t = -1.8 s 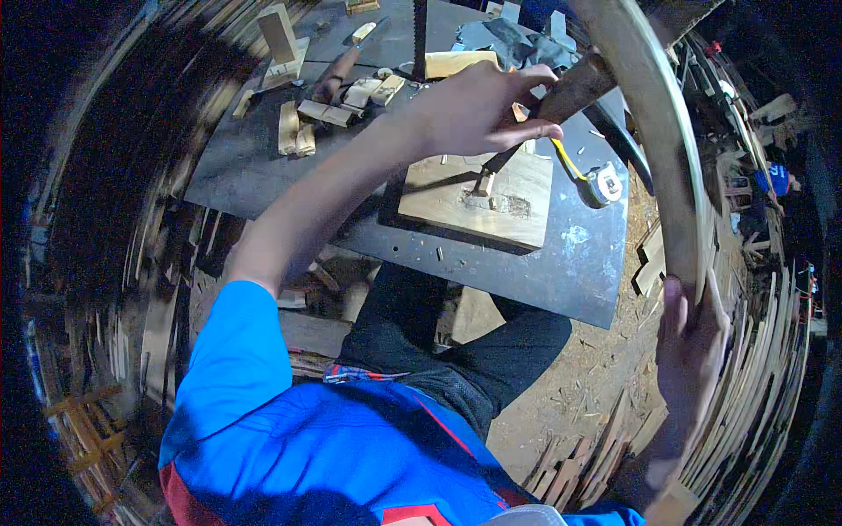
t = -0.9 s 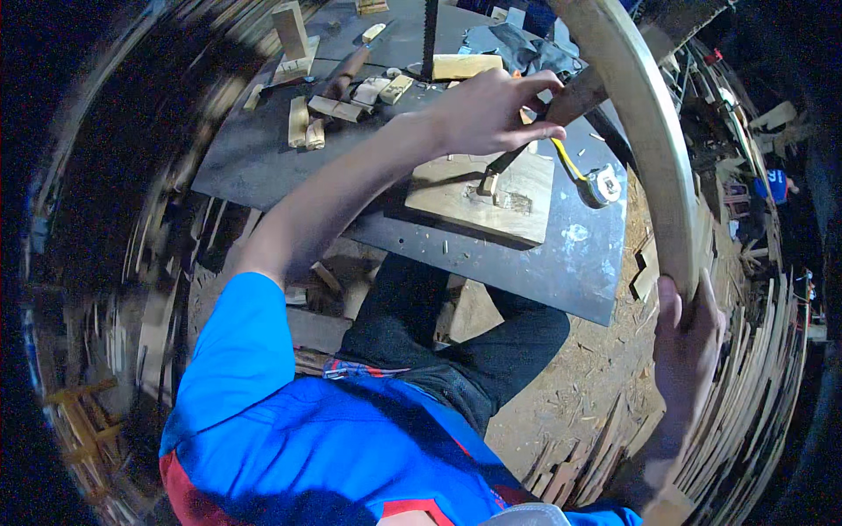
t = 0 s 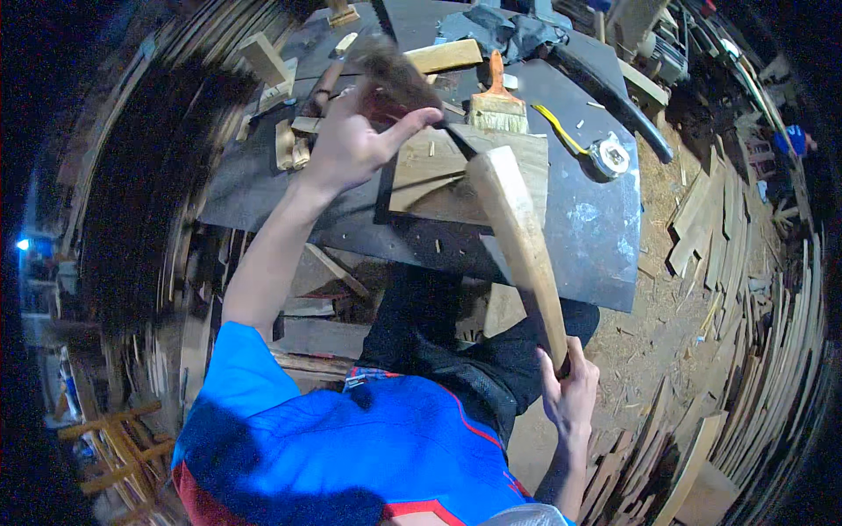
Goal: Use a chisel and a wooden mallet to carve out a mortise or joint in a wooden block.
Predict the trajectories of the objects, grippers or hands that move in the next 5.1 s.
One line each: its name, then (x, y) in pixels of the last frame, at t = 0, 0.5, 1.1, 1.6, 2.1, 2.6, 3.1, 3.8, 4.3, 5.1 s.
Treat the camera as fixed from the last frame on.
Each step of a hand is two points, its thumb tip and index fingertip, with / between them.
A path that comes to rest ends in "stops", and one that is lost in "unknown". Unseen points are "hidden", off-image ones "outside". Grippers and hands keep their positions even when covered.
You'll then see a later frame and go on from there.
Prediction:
wooden-handled chisel: (421, 103) (449, 57) (487, 63) (494, 76) (512, 72) (462, 52) (496, 68) (497, 74) (488, 76) (504, 81)
long wooden mallet club: (525, 250) (550, 255) (621, 268) (610, 256) (606, 260) (604, 263) (612, 259) (607, 260) (605, 261) (624, 234)
left hand: (422, 119)/(416, 91) (451, 37)/(434, 44) (506, 53)/(478, 27) (513, 83)/(493, 53) (534, 81)/(511, 65) (481, 56)/(465, 31) (510, 68)/(497, 47) (513, 78)/(500, 50) (500, 75)/(488, 52) (526, 93)/(502, 70)
right hand: (541, 352)/(558, 349) (554, 350)/(567, 357) (607, 345)/(594, 361) (598, 334)/(588, 350) (600, 333)/(591, 348) (595, 334)/(588, 345) (596, 336)/(588, 349) (596, 333)/(585, 349) (595, 334)/(584, 352) (595, 334)/(596, 335)

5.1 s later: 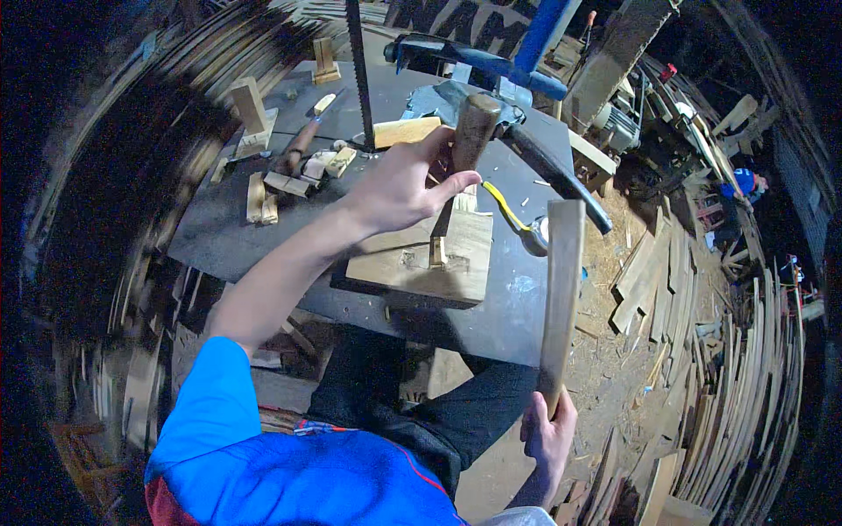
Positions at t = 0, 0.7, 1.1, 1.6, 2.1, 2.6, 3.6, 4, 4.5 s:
wooden-handled chisel: (459, 168) (469, 183) (456, 184) (466, 188) (461, 180) (473, 187) (390, 172) (446, 155) (440, 163)
long wooden mallet club: (560, 302) (768, 197) (668, 150) (717, 155) (614, 173) (601, 213) (541, 256) (544, 254) (551, 256)
left hand: (477, 182)/(459, 156) (487, 196)/(472, 167) (470, 196)/(459, 169) (477, 202)/(466, 182) (474, 196)/(466, 172) (484, 202)/(473, 174) (406, 174)/(401, 157) (469, 158)/(443, 148) (464, 167)/(437, 155)
right hand: (533, 393)/(535, 394) (665, 355)/(679, 326) (661, 330)/(666, 326) (696, 326)/(703, 316) (619, 328)/(640, 327) (602, 350)/(609, 342) (534, 324)/(520, 330) (535, 320)/(523, 328) (541, 323)/(529, 336)

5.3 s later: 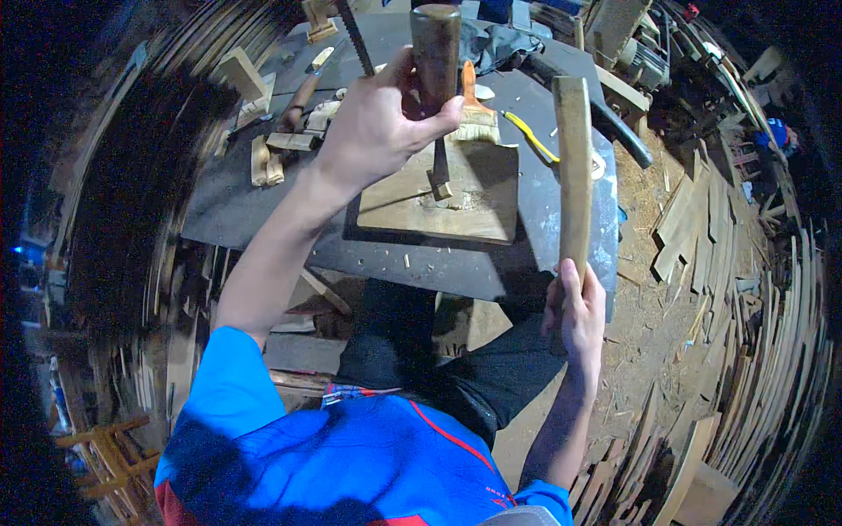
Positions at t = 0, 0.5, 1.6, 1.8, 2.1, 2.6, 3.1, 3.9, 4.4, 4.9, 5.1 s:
wooden-handled chisel: (438, 100) (441, 99) (430, 112) (447, 101) (446, 101) (432, 110) (437, 119) (441, 108) (397, 123) (440, 85) (445, 91)
left hand: (464, 107)/(432, 79) (468, 100)/(420, 64) (454, 114)/(419, 78) (478, 106)/(442, 77) (477, 106)/(440, 78) (464, 117)/(429, 80) (456, 125)/(432, 95) (474, 116)/(445, 75) (420, 118)/(402, 111) (476, 67)/(447, 63) (488, 85)/(464, 72)

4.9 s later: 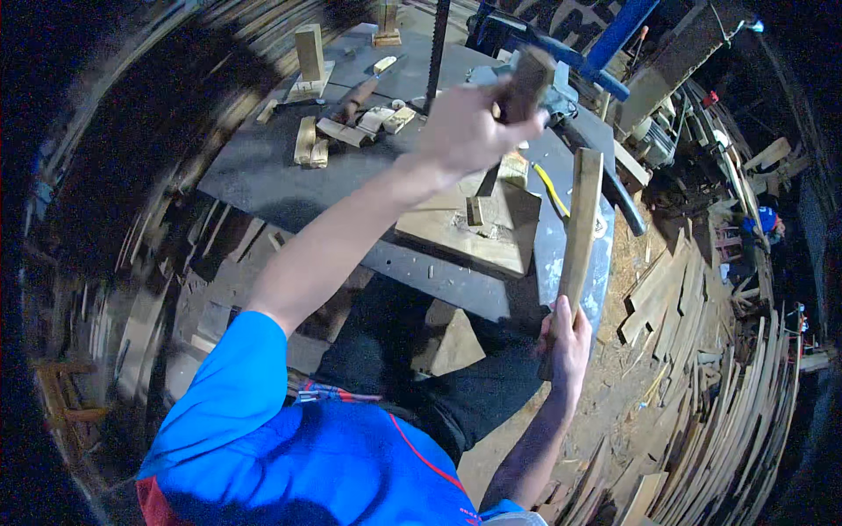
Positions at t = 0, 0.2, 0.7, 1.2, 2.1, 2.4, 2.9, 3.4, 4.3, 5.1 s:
wooden-handled chisel: (508, 128) (512, 134) (519, 143) (521, 141) (515, 140) (515, 142) (508, 156) (507, 153) (515, 163) (511, 163)
long wooden mallet club: (579, 243) (577, 241) (574, 240) (573, 236) (573, 236) (569, 236) (567, 232) (599, 221) (610, 188) (689, 174)
left hand: (544, 124)/(516, 111) (550, 141)/(529, 123) (556, 147)/(537, 128) (559, 144)/(536, 126) (553, 142)/(528, 129) (543, 154)/(526, 140) (533, 168)/(517, 159) (533, 158)/(527, 142) (535, 168)/(532, 144) (536, 168)/(529, 151)
right hand: (563, 296)/(555, 313) (561, 298)/(550, 310) (559, 300)/(549, 315) (558, 300)/(549, 314) (555, 301)/(547, 315) (549, 299)/(543, 311) (547, 301)/(542, 315) (580, 305)/(572, 318) (618, 326)/(636, 329) (667, 329)/(676, 331)

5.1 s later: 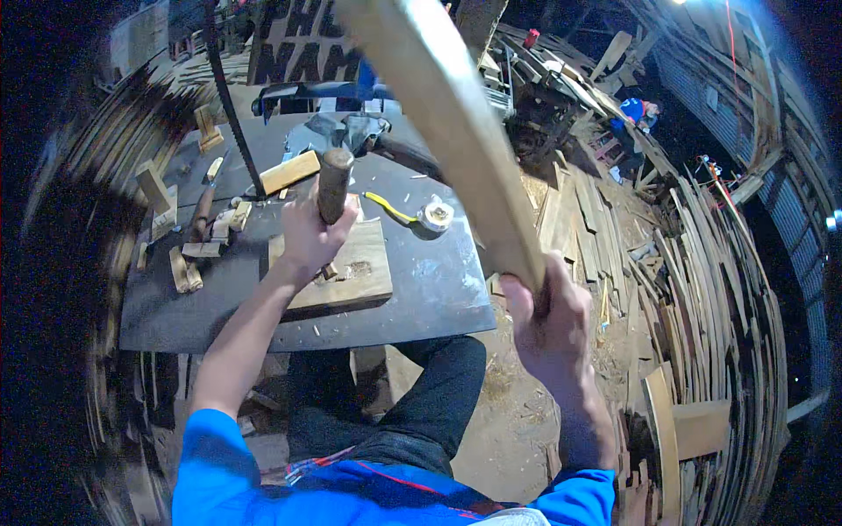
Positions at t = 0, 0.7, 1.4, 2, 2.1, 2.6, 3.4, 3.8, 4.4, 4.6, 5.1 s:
wooden-handled chisel: (330, 213) (323, 215) (329, 220) (326, 215) (328, 219) (334, 213) (323, 226) (305, 228) (264, 226) (293, 207) (298, 190)
long wooden mallet club: (458, 138) (460, 139) (414, 178) (404, 180) (408, 188) (421, 230) (428, 196) (417, 195) (399, 307) (404, 296) (419, 315)
left hand: (352, 206)/(341, 194) (341, 205)/(334, 197) (349, 209)/(341, 195) (345, 207)/(334, 204) (347, 208)/(336, 202) (350, 214)/(340, 203) (349, 218)/(338, 229) (338, 220)/(328, 229) (266, 176)/(263, 205) (304, 149)/(294, 179) (318, 143)/(313, 167)
right hand: (507, 276)/(525, 270) (490, 262)/(505, 259) (476, 301)/(502, 300) (458, 306)/(482, 288) (460, 303)/(482, 297) (420, 328)/(424, 331) (367, 311)/(370, 277) (375, 310)/(380, 274) (411, 380)/(415, 369) (412, 375)/(415, 368) (448, 380)/(460, 367)

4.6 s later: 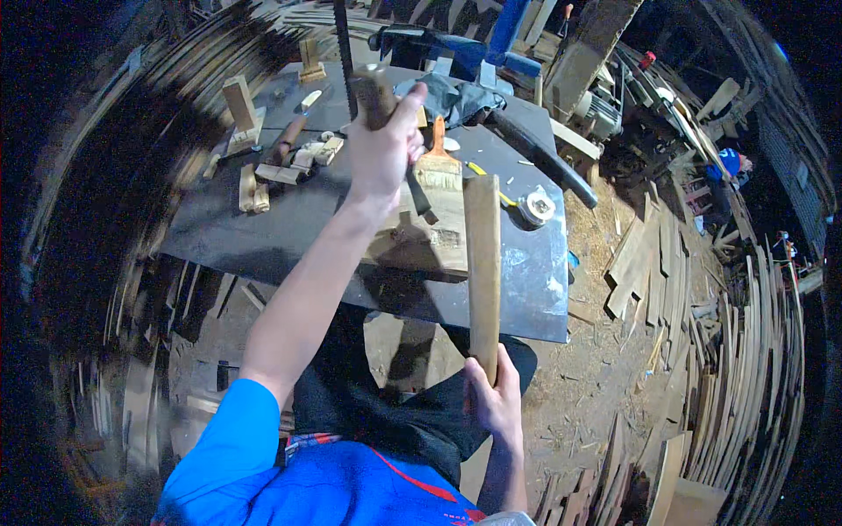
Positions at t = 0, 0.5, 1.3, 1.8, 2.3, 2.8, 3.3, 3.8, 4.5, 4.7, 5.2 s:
wooden-handled chisel: (397, 147) (405, 133) (415, 136) (420, 140) (428, 142) (433, 144) (439, 137) (465, 140) (460, 144) (453, 142) (388, 160)
long wooden mallet club: (484, 279) (492, 303) (534, 244) (541, 234) (536, 232) (536, 235) (569, 215) (642, 111) (681, 126) (582, 136) (515, 282)
left hand: (425, 90)/(405, 118) (440, 89)/(427, 114) (444, 81)/(438, 104) (455, 84)/(437, 107) (464, 93)/(451, 120) (465, 95)/(445, 123) (480, 114)/(468, 132) (499, 121)/(487, 133) (500, 130)/(489, 141) (485, 126)/(472, 144) (415, 128)/(400, 146)
right hand: (466, 363)/(470, 357) (502, 380)/(517, 369) (539, 310)/(534, 317) (547, 290)/(534, 306) (542, 292)/(531, 305) (544, 293)/(528, 303) (570, 299)/(570, 295) (653, 207)/(652, 199) (663, 215)/(666, 199) (611, 237)/(605, 241) (521, 343)/(518, 354)

